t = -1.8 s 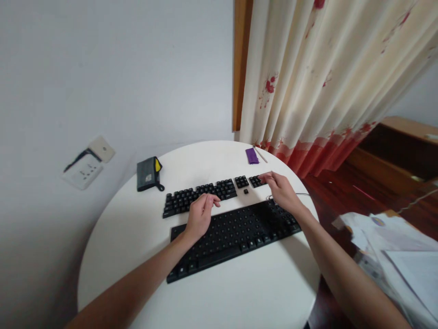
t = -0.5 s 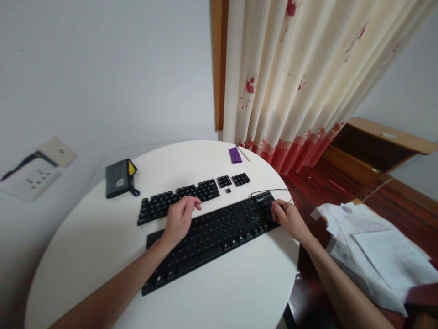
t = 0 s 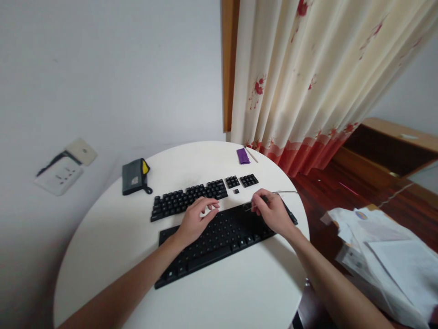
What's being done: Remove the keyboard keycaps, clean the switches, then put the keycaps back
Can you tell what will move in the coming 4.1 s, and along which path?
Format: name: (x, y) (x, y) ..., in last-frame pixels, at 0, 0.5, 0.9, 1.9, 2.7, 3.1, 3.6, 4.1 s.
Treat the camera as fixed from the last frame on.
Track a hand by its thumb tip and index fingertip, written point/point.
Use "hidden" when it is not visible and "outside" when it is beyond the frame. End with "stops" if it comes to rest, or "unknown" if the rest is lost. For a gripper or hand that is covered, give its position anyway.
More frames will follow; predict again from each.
wire keycap puller: (261, 201) (236, 203) (237, 205) (249, 193) (254, 186) (253, 186) (292, 198) (295, 207)
black keycap: (247, 209) (218, 208) (220, 212) (240, 193) (250, 188) stops
left hand: (217, 209)/(219, 204) (219, 211)/(220, 206) (222, 216)/(223, 210) (214, 207)/(218, 210) (211, 206)/(216, 213) stops
right hand: (253, 196)/(253, 205) (227, 203)/(222, 206) (227, 200)/(224, 208) (243, 196)/(240, 194) (252, 192)/(253, 191) (251, 190)/(252, 190) (293, 187)/(285, 198) (286, 201)/(287, 214)

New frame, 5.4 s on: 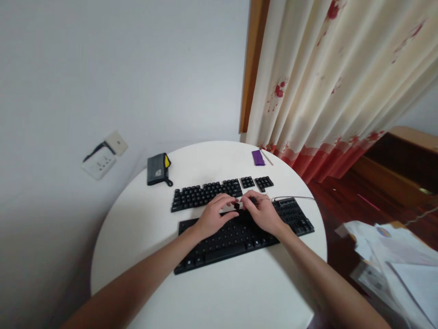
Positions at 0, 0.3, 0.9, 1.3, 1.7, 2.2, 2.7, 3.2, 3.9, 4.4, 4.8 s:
wire keycap puller: (252, 200) (252, 203) (253, 204) (257, 205) (245, 212) (273, 187) (271, 186) (278, 184) (323, 208) (309, 215) (323, 210)
black keycap: (237, 206) (237, 209) (238, 212) (240, 209) (239, 208) (271, 188) (269, 189) (272, 184) stops
left hand: (238, 213)/(238, 203) (238, 212)/(239, 211) (240, 215)/(241, 211) (237, 211)/(240, 208) (237, 210)/(236, 208) (231, 200)/(234, 199) (231, 202)/(234, 205) stops
right hand: (244, 198)/(243, 207) (243, 202)/(240, 208) (244, 200)/(240, 209) (249, 202)/(243, 206) (240, 212)/(235, 210) (274, 190)/(271, 189) (272, 192)/(273, 192) (273, 183)/(274, 187) (310, 204)/(310, 215) (300, 210)/(303, 219) (313, 202)/(310, 216)

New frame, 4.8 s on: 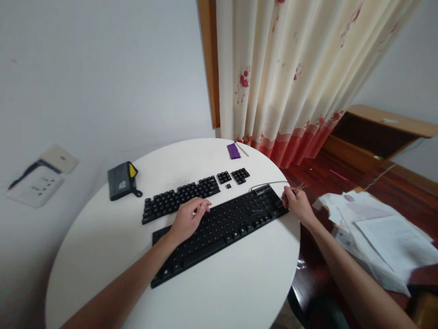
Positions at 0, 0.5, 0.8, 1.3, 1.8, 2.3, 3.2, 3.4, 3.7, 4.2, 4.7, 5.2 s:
wire keycap puller: (294, 192) (232, 197) (225, 200) (227, 201) (223, 203) (226, 202) (253, 175) (253, 176) (259, 172) (260, 181) (187, 251) (168, 266)
black keycap: hidden (216, 209) (211, 207) (212, 212) (212, 207) (218, 202) (249, 179) stops
left hand: (207, 204)/(210, 208) (213, 212)/(213, 203) (213, 211)/(213, 209) (217, 217)/(214, 213) (214, 211)/(213, 206) (213, 210)/(212, 207) (205, 204)/(210, 212) (206, 204)/(211, 212) (205, 204)/(211, 212) (199, 196)/(207, 203) (156, 250)/(163, 247) (158, 298)/(157, 289)
right hand: (284, 186)/(283, 200) (224, 193)/(227, 206) (216, 197)/(213, 207) (217, 197)/(216, 209) (222, 203)/(214, 206) (225, 203)/(221, 200) (251, 182)/(251, 180) (251, 182)/(250, 180) (255, 177)/(255, 176) (261, 170)/(251, 178) (180, 248)/(180, 255) (160, 271)/(157, 282)

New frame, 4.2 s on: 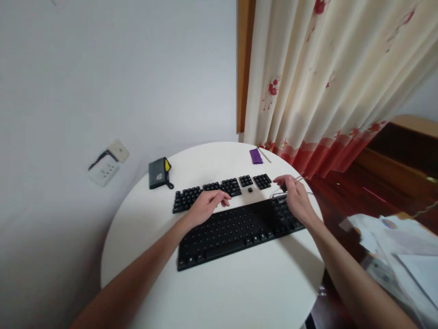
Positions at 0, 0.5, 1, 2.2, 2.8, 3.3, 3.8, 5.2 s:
wire keycap puller: (285, 186) (212, 241) (193, 252) (193, 253) (198, 242) (202, 238) stops
black keycap: (182, 264) (182, 264) (182, 264) (181, 267) (182, 250) (184, 248) (170, 260) (176, 217)
left hand: (225, 193)/(230, 201) (184, 235)/(189, 234) (181, 279)/(181, 270) (180, 270)/(184, 266) (181, 254)/(184, 247) (181, 252)/(184, 247) (168, 264)/(172, 258) (176, 219)/(179, 216)
right hand: (287, 175)/(275, 183) (206, 237)/(205, 243) (186, 255)/(184, 263) (184, 253)/(184, 265) (186, 238)/(184, 250) (194, 230)/(190, 247) (201, 227)/(196, 241) (197, 229)/(193, 240)

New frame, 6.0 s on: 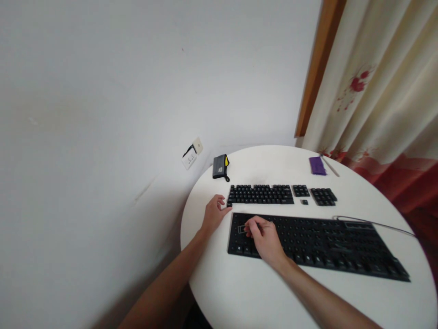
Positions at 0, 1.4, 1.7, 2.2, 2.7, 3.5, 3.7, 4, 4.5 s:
wire keycap puller: (253, 227) (249, 239) (238, 243) (252, 235) (257, 225) (259, 223) (261, 222) (260, 225) (258, 228)
black keycap: hidden hidden hidden hidden (242, 223) (243, 219) (237, 216) (230, 204) (234, 206)
left hand: (230, 207)/(224, 200) (229, 207)/(229, 204) (239, 220)/(242, 221) (240, 225)/(242, 225) (245, 228)/(246, 221) (242, 222)/(245, 217) (238, 217)/(240, 213) (230, 207)/(231, 203) (234, 208)/(234, 205)
right hand: (249, 219)/(244, 229) (239, 236)/(242, 247) (234, 241)/(233, 249) (244, 233)/(244, 241) (249, 217)/(243, 220) (252, 217)/(246, 218) (254, 216)/(248, 218) (254, 217)/(248, 219) (253, 219)/(249, 223)

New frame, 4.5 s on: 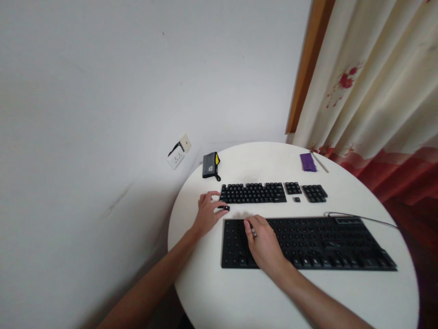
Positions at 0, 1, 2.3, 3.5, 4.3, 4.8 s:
wire keycap puller: (253, 231) (255, 229) hidden (270, 223) (273, 225) (273, 225)
black keycap: hidden hidden hidden (254, 221) (233, 208) (233, 206)
left hand: (226, 210)/(227, 206) (226, 208)/(223, 193) (242, 240)/(246, 241) (254, 224)/(257, 219) (234, 211)/(235, 207) (233, 209)/(231, 197)
right hand: (247, 222)/(242, 226) (248, 221)/(244, 223) (241, 253)/(238, 250) (260, 212)/(252, 215) (266, 214)/(258, 225) (266, 214)/(258, 224)

